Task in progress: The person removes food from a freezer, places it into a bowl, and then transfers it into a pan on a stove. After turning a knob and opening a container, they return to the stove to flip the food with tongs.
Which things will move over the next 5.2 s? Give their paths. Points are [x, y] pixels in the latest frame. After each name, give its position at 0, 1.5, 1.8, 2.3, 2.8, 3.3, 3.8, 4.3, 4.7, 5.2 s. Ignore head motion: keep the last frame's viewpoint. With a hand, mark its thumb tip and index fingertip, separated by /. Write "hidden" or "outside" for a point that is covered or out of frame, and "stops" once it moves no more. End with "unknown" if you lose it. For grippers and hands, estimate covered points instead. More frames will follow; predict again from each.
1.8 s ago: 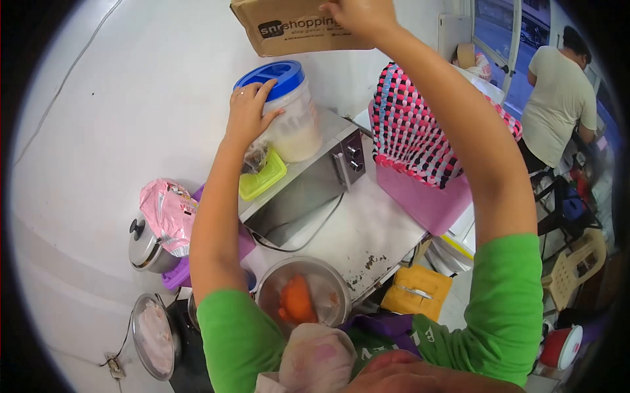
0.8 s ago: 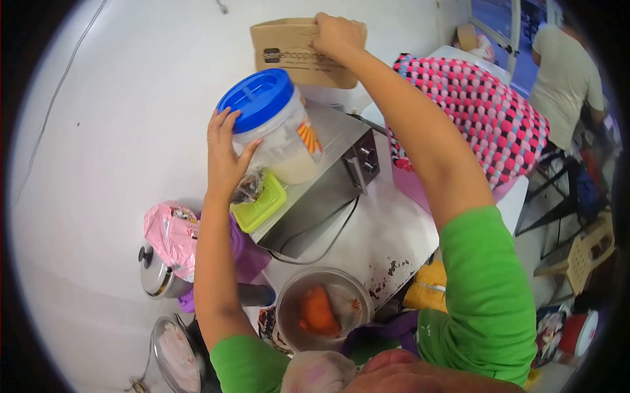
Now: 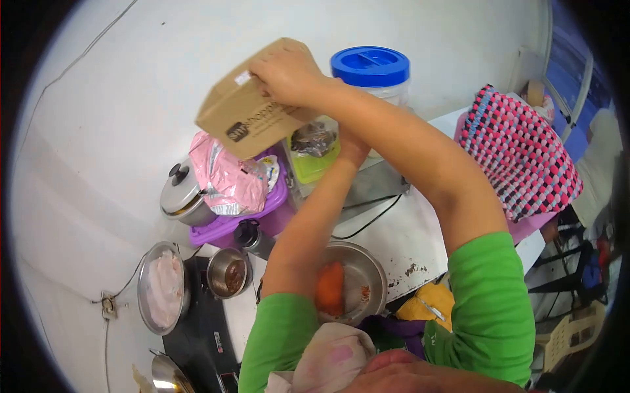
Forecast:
small brown cardboard box: [256, 101] [497, 71] [593, 143] [533, 237] [521, 242] stops
clear plastic container with blue lid: [371, 86] [372, 100] [372, 100] [372, 100] [372, 100] [366, 98] [403, 150] [496, 319] outside hidden
left hand: [383, 114]/[369, 96] [374, 155]/[365, 139] [370, 170]/[360, 153] [385, 157]/[373, 144] [333, 86]/[304, 84] [333, 63]/[345, 66] [344, 123]/[362, 119] [480, 297]/[479, 274] outside/[544, 391] unknown

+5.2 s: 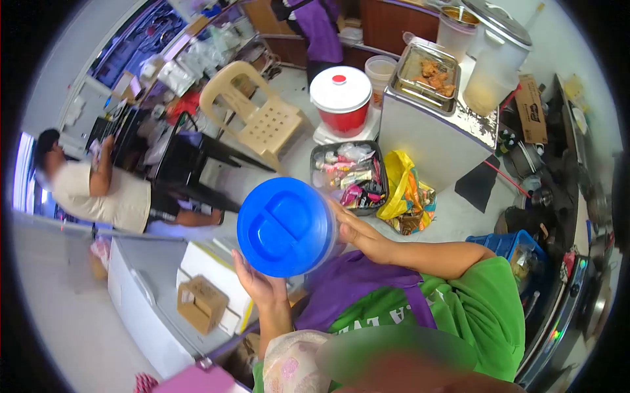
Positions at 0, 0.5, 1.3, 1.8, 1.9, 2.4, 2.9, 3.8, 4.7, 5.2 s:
clear plastic container with blue lid: [289, 227] [244, 130] [259, 37] [293, 16] [301, 18] [332, 40] [341, 51] [346, 46] hidden hidden
left hand: [232, 252]/[252, 232] [211, 133]/[224, 128] [243, 47]/[252, 49] [284, 23]/[291, 25] [293, 24]/[298, 27] [317, 38]/[329, 46] [336, 53]/[343, 60] [315, 114]/[316, 122] [366, 263]/[375, 254] [430, 259]/[435, 255]
right hand: [340, 228]/[330, 200] [271, 128]/[274, 131] [275, 53]/[285, 50] [311, 32]/[321, 33] [320, 33]/[330, 34] [348, 56]/[354, 57] [353, 60]/[358, 68] [296, 110]/[297, 107] [373, 383]/[374, 380] outside

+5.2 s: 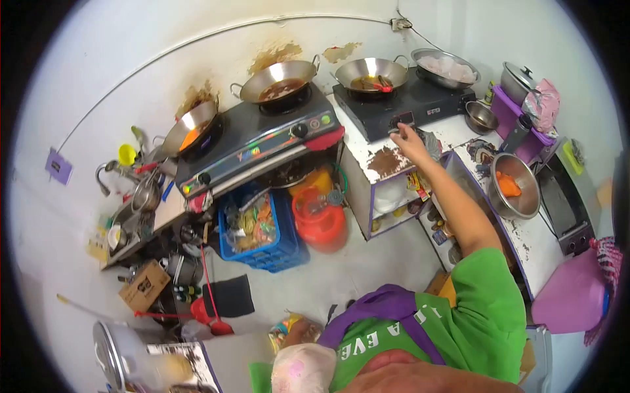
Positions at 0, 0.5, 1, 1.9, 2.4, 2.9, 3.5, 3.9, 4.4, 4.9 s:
red-handled metal tongs: [381, 84] [370, 81] [366, 48] [195, 123] [201, 114] [201, 113] [202, 116] [208, 94] [368, 73] [374, 84]
left hand: [310, 319]/[304, 316] [301, 275]/[297, 271] [270, 238]/[266, 236] [266, 284]/[260, 288] [264, 273]/[259, 275] [262, 281]/[257, 284] [261, 278]/[255, 280] [261, 274]/[257, 277] [267, 257]/[264, 256] [289, 227]/[288, 228]
right hand: [392, 136]/[399, 124] [375, 87]/[381, 80] [379, 55]/[379, 44] [209, 112]/[199, 111] [213, 98]/[205, 100] [213, 100]/[204, 100] [213, 102]/[205, 103] [221, 86]/[212, 81] [368, 81]/[377, 74] [376, 84]/[381, 78]

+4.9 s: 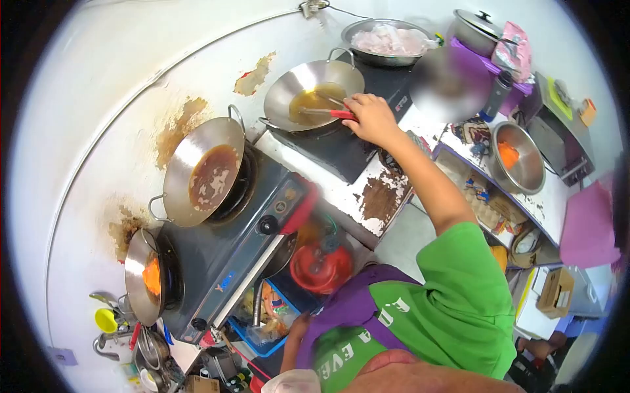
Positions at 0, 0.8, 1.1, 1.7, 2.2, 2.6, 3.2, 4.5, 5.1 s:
right hand: [346, 121]/[347, 107] [381, 231]/[374, 223] [415, 293]/[409, 291] [451, 290]/[447, 286] [439, 255]/[433, 255] [419, 197]/[412, 192] [382, 226]/[368, 216] [374, 370]/[369, 373] outside

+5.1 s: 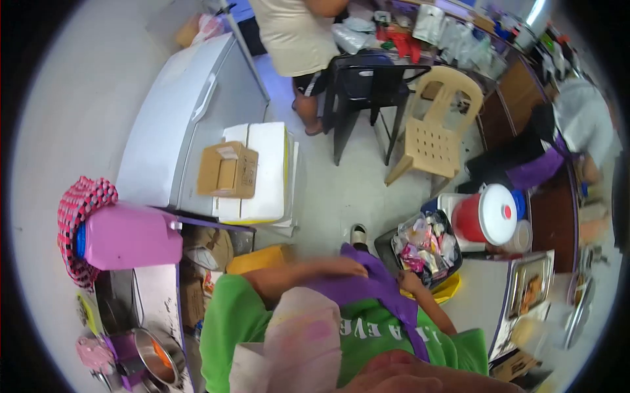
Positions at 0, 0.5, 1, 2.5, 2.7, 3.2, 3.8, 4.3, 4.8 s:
white chest freezer lid: [172, 123] [172, 123] [172, 123] [126, 105] [125, 105] [129, 93] stops
knotted clear plastic bag with orange food: hidden hidden hidden [150, 70] [172, 117] [179, 126] [143, 81] [153, 95] [158, 99]
left hand: [361, 279]/[366, 275] [280, 153]/[278, 152] [216, 103]/[205, 100] [140, 73]/[135, 72] [174, 117]/[171, 121] [165, 126]/[169, 127] [130, 78]/[137, 87] [125, 68]/[133, 78] [134, 61]/[142, 73]
right hand: [396, 279]/[397, 272] [345, 163]/[343, 159] [286, 124]/[284, 122] [143, 39]/[138, 46] [140, 39]/[135, 44] [140, 41]/[136, 46] [159, 77]/[156, 79] [171, 97]/[169, 108] [171, 106]/[168, 114]

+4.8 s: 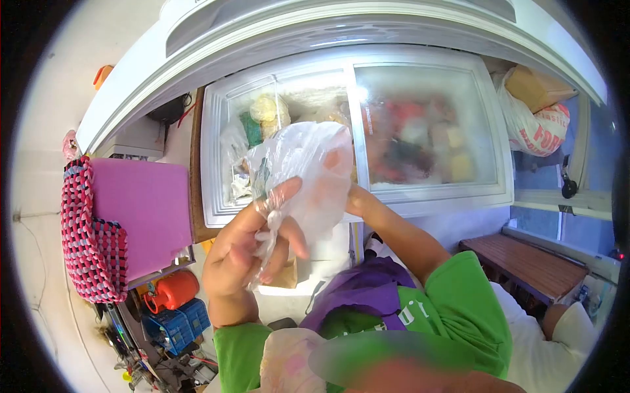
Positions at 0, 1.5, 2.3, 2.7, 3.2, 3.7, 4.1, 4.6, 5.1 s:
knotted clear plastic bag with orange food: [300, 182] [321, 178] stops
left hand: [222, 251]/[288, 184] [338, 205]/[329, 200] [309, 200]/[301, 189] [312, 201]/[305, 190] [304, 200]/[300, 187] [307, 199]/[302, 186] stops
right hand: [313, 191]/[305, 177] [372, 203]/[367, 187] stops

